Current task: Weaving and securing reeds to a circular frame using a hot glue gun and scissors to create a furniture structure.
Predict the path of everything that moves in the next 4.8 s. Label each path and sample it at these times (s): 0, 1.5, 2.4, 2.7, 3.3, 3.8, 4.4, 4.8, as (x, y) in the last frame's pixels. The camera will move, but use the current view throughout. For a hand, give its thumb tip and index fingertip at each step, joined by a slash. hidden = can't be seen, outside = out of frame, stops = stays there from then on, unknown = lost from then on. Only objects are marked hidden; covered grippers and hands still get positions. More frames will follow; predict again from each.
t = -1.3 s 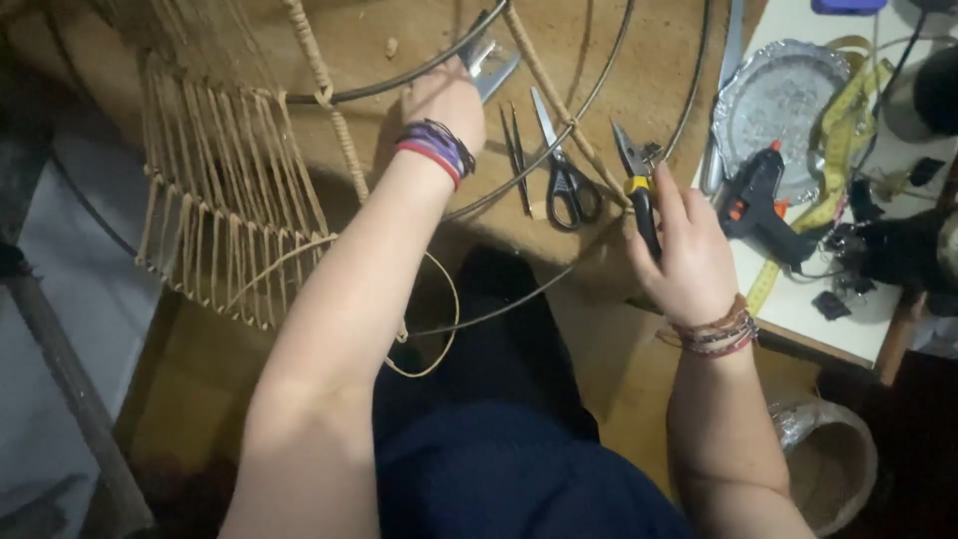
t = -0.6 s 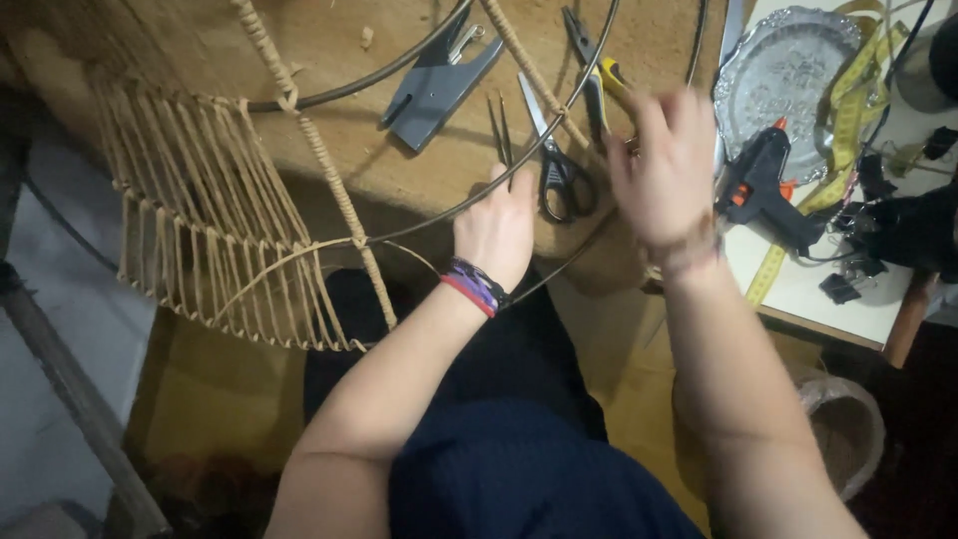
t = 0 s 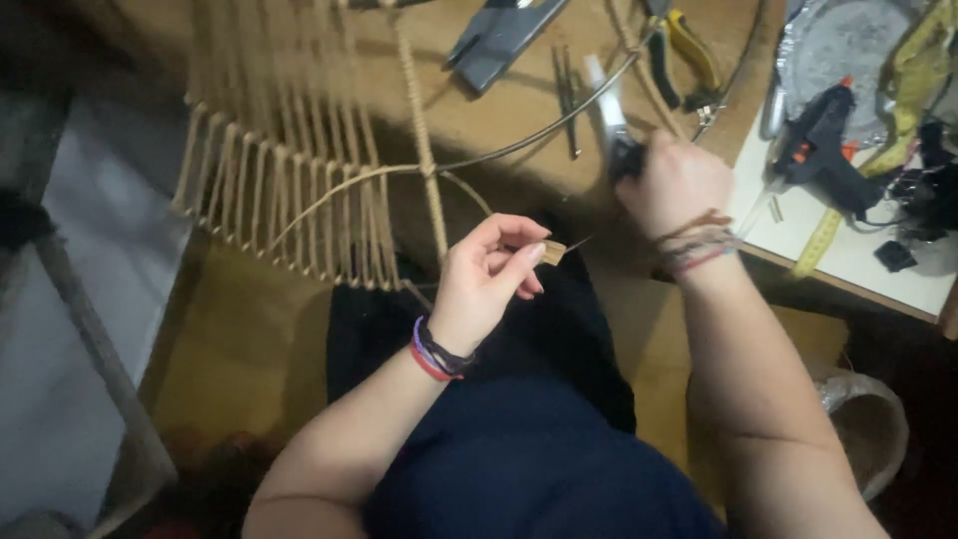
black-handled scissors: (615, 132) (491, 304) (482, 384) (476, 383) (534, 326) (617, 121) (594, 108) (594, 108)
black hot glue gun: (820, 138) (820, 138) (820, 138) (820, 138) (820, 138) (820, 138) (820, 138) (798, 141)
small tan strip: (551, 252) (443, 374) (445, 377) (444, 377) (429, 373) (468, 320) (554, 280) (587, 291)
left hand: (539, 249)/(541, 235) (435, 380)/(430, 367) (444, 368)/(439, 371) (440, 367)/(437, 367) (427, 366)/(418, 365) (461, 316)/(461, 308) (541, 272)/(559, 274) (571, 276)/(584, 276)
right hand: (627, 184)/(656, 166) (441, 355)/(464, 311) (470, 449)/(476, 396) (463, 438)/(469, 393) (524, 384)/(524, 329) (620, 161)/(631, 152) (784, 206)/(793, 166) (864, 186)/(858, 140)

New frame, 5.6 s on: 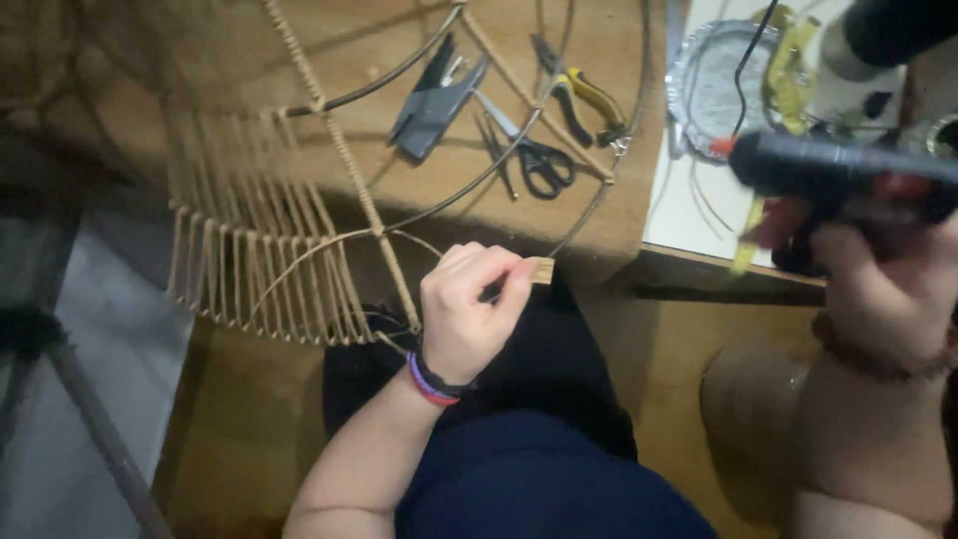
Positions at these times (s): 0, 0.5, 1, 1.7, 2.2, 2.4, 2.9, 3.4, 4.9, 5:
black hot glue gun: (831, 172) (636, 284) (631, 287) (622, 281) (619, 300) (621, 287) (617, 292) (617, 289) (625, 281) (638, 257)
small tan strip: (542, 269) (505, 283) (500, 286) (502, 283) (500, 281) (502, 281) (503, 289) (504, 290) (508, 295) (513, 300)
left hand: (531, 260)/(522, 287) (499, 277)/(482, 306) (497, 278)/(477, 311) (499, 278)/(483, 309) (497, 274)/(480, 307) (497, 277)/(480, 307) (499, 278)/(486, 307) (501, 280)/(488, 306) (502, 289)/(498, 309) (505, 293)/(501, 312)
right hand: (813, 236)/(804, 222) (650, 311)/(664, 276) (647, 309)/(666, 276) (636, 303)/(657, 273) (637, 319)/(655, 286) (635, 309)/(658, 272) (634, 316)/(653, 278) (636, 317)/(653, 279) (641, 302)/(673, 270) (647, 278)/(684, 250)

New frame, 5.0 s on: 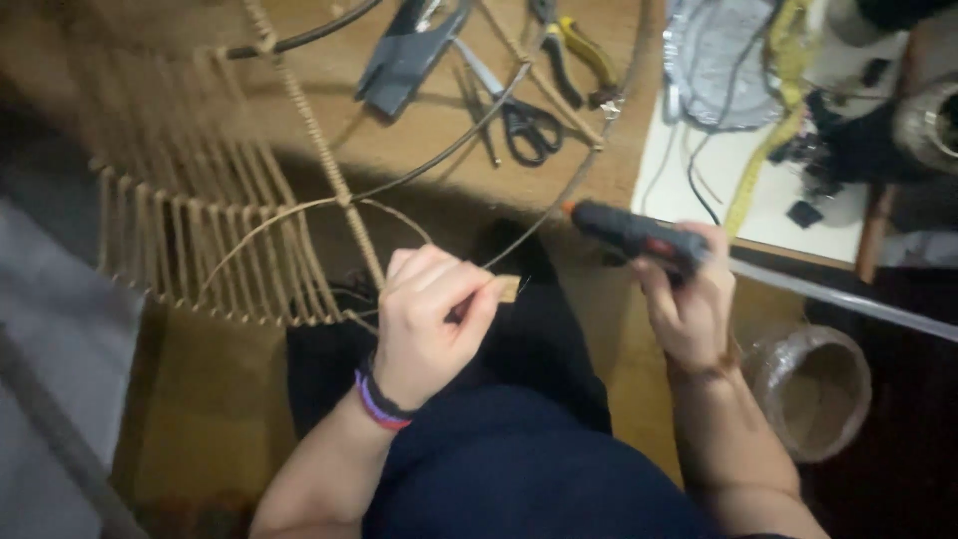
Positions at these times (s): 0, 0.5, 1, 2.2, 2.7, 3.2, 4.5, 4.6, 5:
black hot glue gun: (638, 238) (707, 106) (628, 158) hidden hidden hidden hidden hidden hidden
small tan strip: (507, 287) (459, 293) (299, 348) (336, 359) (340, 354) (345, 351) hidden hidden hidden
loose tan reed cord: (398, 214) (398, 214) (398, 214) (385, 298) (387, 301) (376, 303) (391, 301) (390, 301) (394, 294)
left hand: (499, 281)/(493, 301) (449, 283)/(459, 290) (281, 347)/(302, 339) (329, 355)/(334, 354) (333, 350)/(341, 350) (344, 352)/(348, 346) (372, 330)/(375, 338) stops
right hand: (642, 259)/(682, 230) (735, 116)/(748, 73) (478, 321)/(467, 313) (377, 377)/(367, 378) (378, 373)/(368, 374) (379, 376)/(369, 376) (379, 366)/(378, 383) (376, 359)/(378, 385) (377, 346)/(384, 385)

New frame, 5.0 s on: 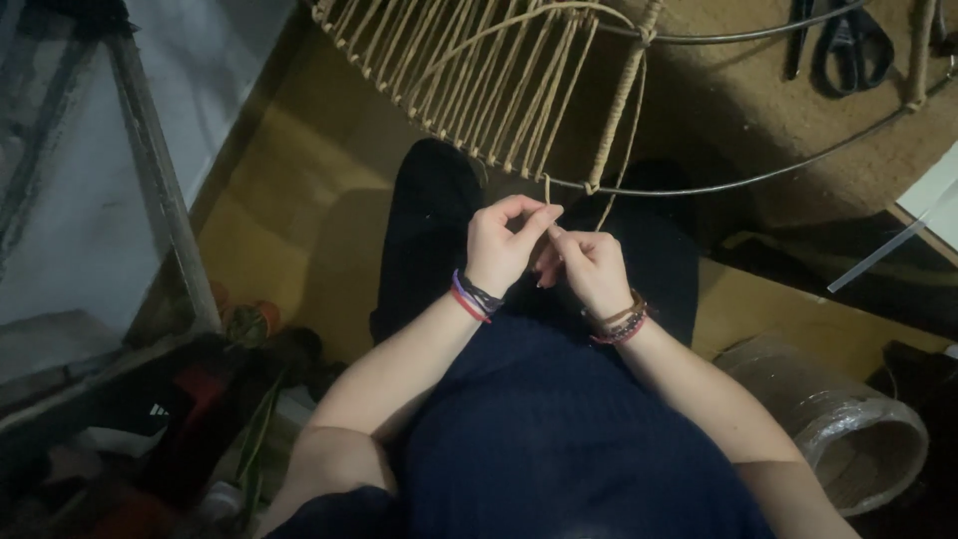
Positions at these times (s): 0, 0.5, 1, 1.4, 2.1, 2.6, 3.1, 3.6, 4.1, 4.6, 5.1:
black-handled scissors: (849, 30) (849, 30) (849, 30) (849, 30) (849, 30) (849, 30) (849, 30) (849, 30) (849, 30) (849, 30) (856, 78)
small tan strip: hidden hidden hidden hidden (539, 218) (539, 218) (559, 218) (557, 218) (564, 218) (564, 215) (571, 209)
loose tan reed cord: (621, 177) (611, 178) (609, 181) (612, 177) (613, 178) (614, 178) (617, 166) (649, 137) (644, 123) (669, 134) (671, 126)
left hand: (556, 207)/(553, 215) (558, 205)/(553, 214) (564, 215)/(564, 212) (559, 214)/(562, 214) (507, 206)/(500, 195) (510, 208)/(510, 204) (553, 225)/(549, 212) (557, 233)/(549, 207) (562, 234)/(553, 199) (560, 237)/(552, 205) (567, 233)/(559, 204)
right hand: (548, 227)/(536, 268) (552, 226)/(547, 282) (551, 235)/(546, 282) (544, 247)/(533, 279) (551, 247)/(539, 275) (552, 250)/(539, 276) (552, 251)/(548, 279) (560, 257)/(557, 251) (566, 219)/(566, 219) (846, 94)/(849, 72) (848, 108)/(880, 111)

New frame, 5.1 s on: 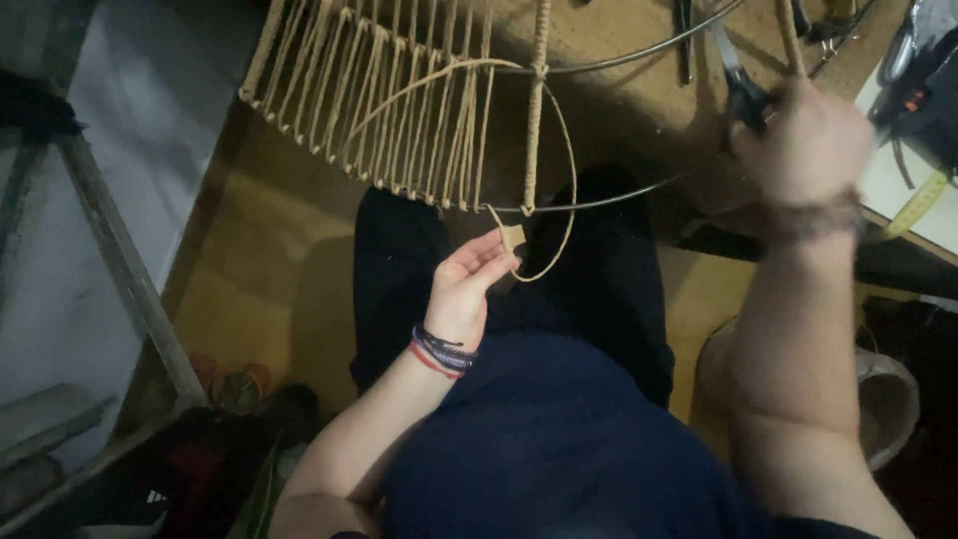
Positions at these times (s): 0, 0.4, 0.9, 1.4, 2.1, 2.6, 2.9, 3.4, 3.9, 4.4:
black-handled scissors: (741, 84) (611, 260) (544, 289) (533, 283) (578, 255) (671, 41) (664, 67) stops
black hot glue gun: (916, 87) (916, 87) (916, 87) (916, 87) (916, 87) (916, 87) (916, 87) (929, 83) outside (623, 207)
loose tan reed cord: (572, 157) (559, 165) (544, 163) (538, 163) (555, 152) (607, 165) (630, 166) (644, 172) (634, 191) (568, 156)
right hand: (742, 110)/(770, 108) (596, 309)/(600, 269) (528, 328)/(533, 289) (519, 318)/(526, 284) (554, 292)/(564, 248) (675, 86)/(682, 72) (811, 140)/(833, 100) (942, 123)/outside outside (638, 243)/(642, 211)

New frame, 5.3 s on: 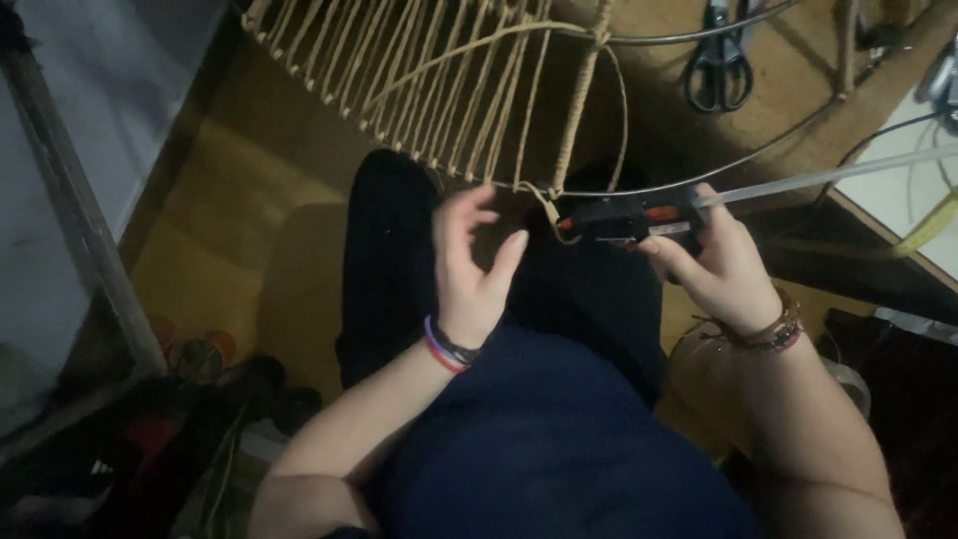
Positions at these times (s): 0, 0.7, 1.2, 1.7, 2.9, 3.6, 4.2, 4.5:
black hot glue gun: (636, 217) (632, 258) (672, 225) (686, 211) (626, 214) (624, 210) (619, 228) (620, 225)
loose tan reed cord: (624, 120) (624, 120) (624, 120) (641, 136) (617, 136) stops
left hand: (521, 233)/(485, 190) (742, 231)/(712, 224) (692, 196)/(704, 164) (561, 220)/(550, 218) (551, 249)/(545, 220) stops
right hand: (642, 245)/(661, 224) (640, 281)/(658, 264) (666, 248)/(674, 199) (689, 237)/(700, 211) (637, 228)/(657, 208) (632, 223)/(650, 200) (632, 244)/(667, 215) (628, 242)/(665, 214)

